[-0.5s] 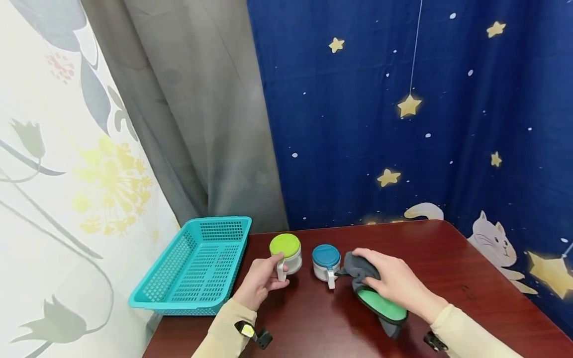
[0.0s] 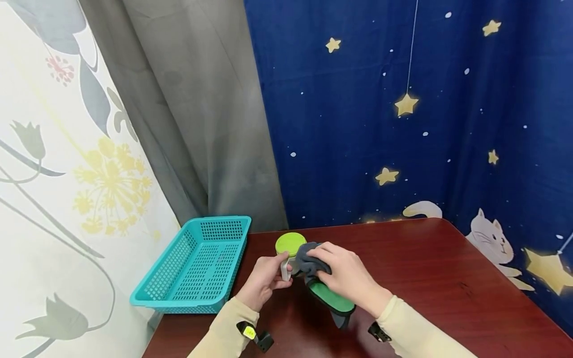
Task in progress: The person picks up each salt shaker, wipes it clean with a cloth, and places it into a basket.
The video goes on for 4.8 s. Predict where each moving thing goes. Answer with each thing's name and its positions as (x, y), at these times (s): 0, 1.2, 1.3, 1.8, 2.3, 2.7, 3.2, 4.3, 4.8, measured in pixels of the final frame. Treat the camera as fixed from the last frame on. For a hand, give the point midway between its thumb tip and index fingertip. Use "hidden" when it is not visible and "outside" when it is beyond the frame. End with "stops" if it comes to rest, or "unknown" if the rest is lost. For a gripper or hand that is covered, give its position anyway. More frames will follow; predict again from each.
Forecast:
gray and green cloth: (324, 280) (320, 284) (320, 280) (320, 285) (317, 295) (318, 290) (318, 279) (322, 295) (325, 283)
left hand: (285, 259) (283, 262) (283, 263) (278, 260) (272, 259) stops
right hand: (307, 266) (305, 269) (306, 263) (306, 271) (303, 281) (304, 273) (305, 262) (307, 279) (309, 264)

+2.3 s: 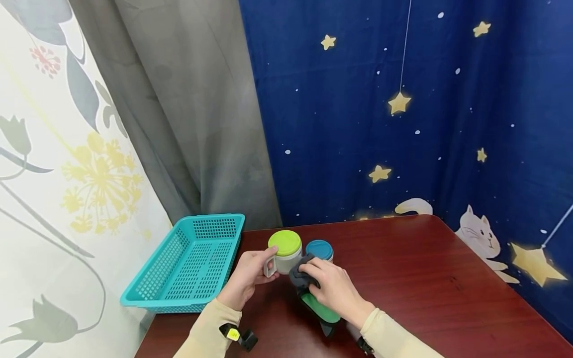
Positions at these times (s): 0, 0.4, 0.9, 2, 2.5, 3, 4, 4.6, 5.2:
salt shaker with green lid: (285, 251) (284, 253) (284, 255) (284, 256) (285, 260) (287, 260) (289, 260) (291, 265) (291, 267)
gray and green cloth: (313, 291) (315, 287) (315, 275) (318, 292) (322, 279) (326, 292) (328, 282) (325, 275) (328, 292)
right hand: (299, 278) (299, 270) (301, 259) (303, 276) (305, 261) (309, 276) (313, 263) (310, 253) (310, 268)

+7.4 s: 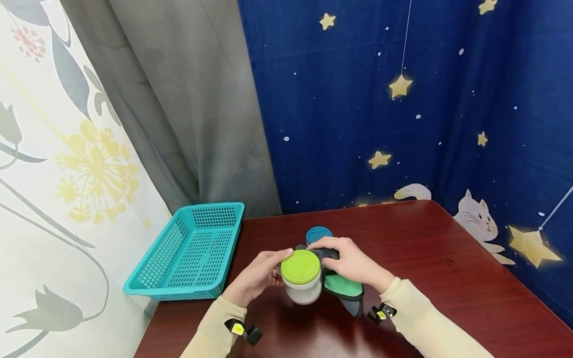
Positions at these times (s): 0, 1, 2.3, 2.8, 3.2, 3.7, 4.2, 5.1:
salt shaker with green lid: (302, 275) (302, 268) (303, 248) (301, 252) (302, 254) (307, 256) (294, 254) (311, 262)
gray and green cloth: (338, 278) (341, 284) (332, 265) (327, 267) (329, 263) (333, 259) (321, 266) (328, 253)
left hand: (289, 258) (287, 253) (289, 261) (296, 266) (294, 269) (295, 271) (294, 273) (302, 278)
right hand: (310, 256) (312, 263) (319, 238) (306, 253) (309, 246) (315, 237) (297, 250) (307, 232)

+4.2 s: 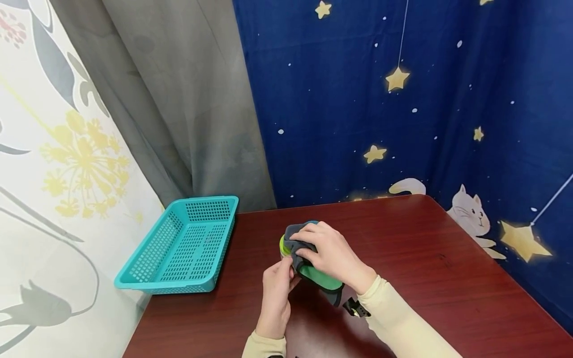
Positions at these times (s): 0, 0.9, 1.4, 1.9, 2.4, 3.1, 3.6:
salt shaker with green lid: (287, 249) (303, 256) (301, 258) (294, 268) (292, 268) (299, 258) (296, 248)
gray and green cloth: (313, 262) (321, 249) (318, 250) (310, 263) (309, 263) (319, 247) (333, 235)
right hand: (290, 245) (301, 228) (297, 231) (285, 246) (282, 248) (300, 225) (316, 212)

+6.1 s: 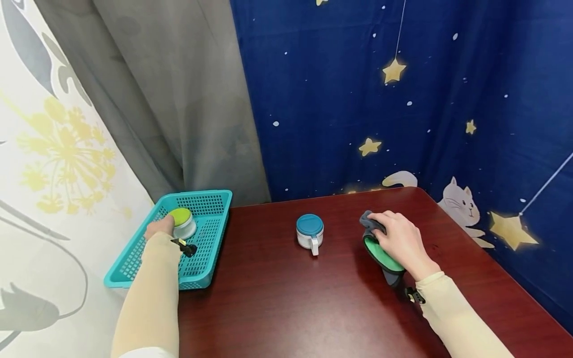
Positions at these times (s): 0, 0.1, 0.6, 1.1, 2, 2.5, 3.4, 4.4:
gray and green cloth: (381, 249) (381, 249) (380, 249) (380, 252) (376, 256) (370, 259) (361, 265) (330, 260)
left hand: (159, 226) (159, 223) (180, 193) (224, 192) (283, 228) (305, 244) (312, 241) (304, 242)
right hand: (367, 224) (367, 225) (365, 226) (365, 227) (362, 231) (356, 233) (345, 241) (320, 241)

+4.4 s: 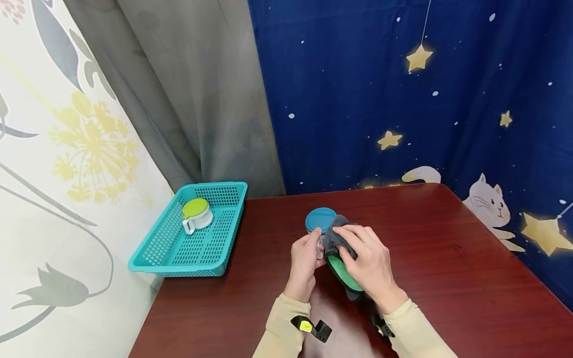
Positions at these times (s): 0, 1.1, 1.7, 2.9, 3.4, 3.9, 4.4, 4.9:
salt shaker with blue lid: (321, 229) (317, 233) stops
gray and green cloth: (342, 258) (344, 279) (339, 257) (344, 273) (344, 268) (341, 259) (344, 264) (345, 273)
left hand: (317, 238) (309, 244) (312, 247) (306, 245) (308, 248) (310, 252) (306, 251) (305, 246)
right hand: (332, 238) (334, 257) (331, 235) (337, 249) (336, 242) (332, 234) (336, 240) (335, 246)

